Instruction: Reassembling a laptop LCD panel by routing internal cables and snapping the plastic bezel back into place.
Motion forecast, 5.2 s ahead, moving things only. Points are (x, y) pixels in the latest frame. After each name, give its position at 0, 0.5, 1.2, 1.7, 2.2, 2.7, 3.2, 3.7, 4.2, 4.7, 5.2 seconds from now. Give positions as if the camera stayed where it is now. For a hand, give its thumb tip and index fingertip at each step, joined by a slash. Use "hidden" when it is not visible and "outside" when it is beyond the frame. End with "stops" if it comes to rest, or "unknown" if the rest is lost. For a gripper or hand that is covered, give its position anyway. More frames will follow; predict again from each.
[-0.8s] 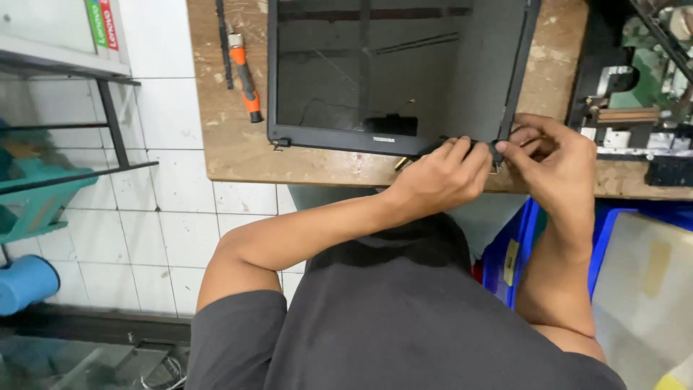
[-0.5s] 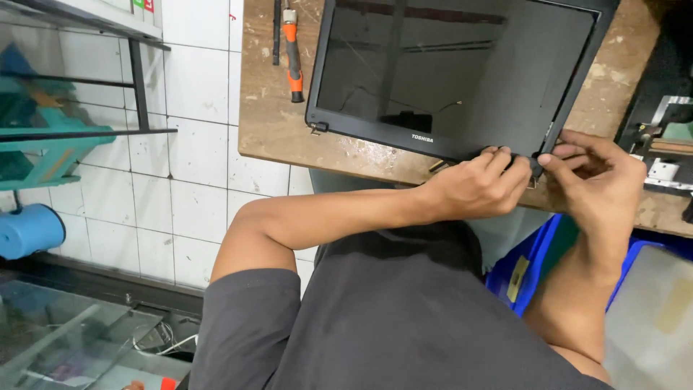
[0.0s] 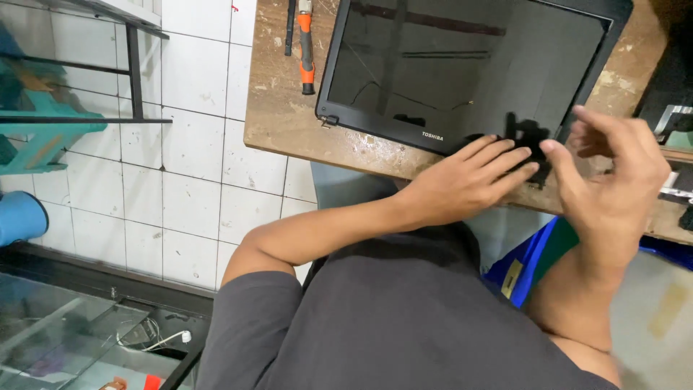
black Toshiba laptop screen bezel: (468, 67) (465, 75) (462, 77) (462, 75) (467, 76) (463, 76) (460, 77) (462, 78) stops
thin black wire: (406, 99) (406, 99) (406, 99) hidden hidden hidden (406, 162) (349, 140) (336, 146) (315, 198) (368, 149)
left hand: (511, 187)/(528, 167) (334, 138)/(324, 120) (335, 124)/(336, 113) (338, 126)/(336, 118) (360, 149)/(358, 154) (370, 146)/(365, 143) (353, 144)/(344, 128) (353, 137)/(353, 132) (336, 156)/(340, 154) (330, 157)/(332, 159) (318, 147)/(322, 148)
right hand: (542, 136)/(573, 110) (368, 140)/(362, 86) (381, 139)/(378, 109) (381, 141)/(380, 109) (376, 141)/(389, 118) (381, 136)/(385, 117) (378, 140)/(376, 119) (364, 126)/(368, 111) (363, 124)/(359, 102) (360, 131)/(361, 104) (357, 131)/(353, 119)

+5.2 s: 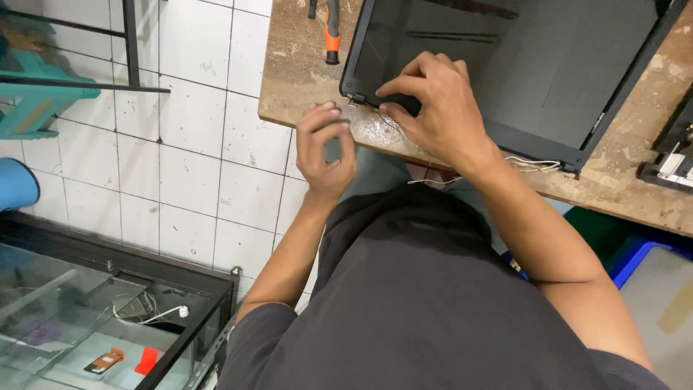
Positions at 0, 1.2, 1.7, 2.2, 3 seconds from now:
black Toshiba laptop screen bezel: (509, 56) (510, 40) (512, 37) (507, 39) (505, 39)
thin black wire: (394, 128) (380, 148) (356, 105) (370, 129) (370, 129)
left hand: (341, 123)/(346, 125) (349, 90)/(352, 89) (347, 91)/(354, 81) (332, 87)/(358, 78) (496, 132)/(485, 141)
right hand: (382, 108)/(379, 95) (359, 97)/(366, 98) (357, 101)/(362, 95) (395, 109)/(390, 88) (569, 155)/(597, 157)

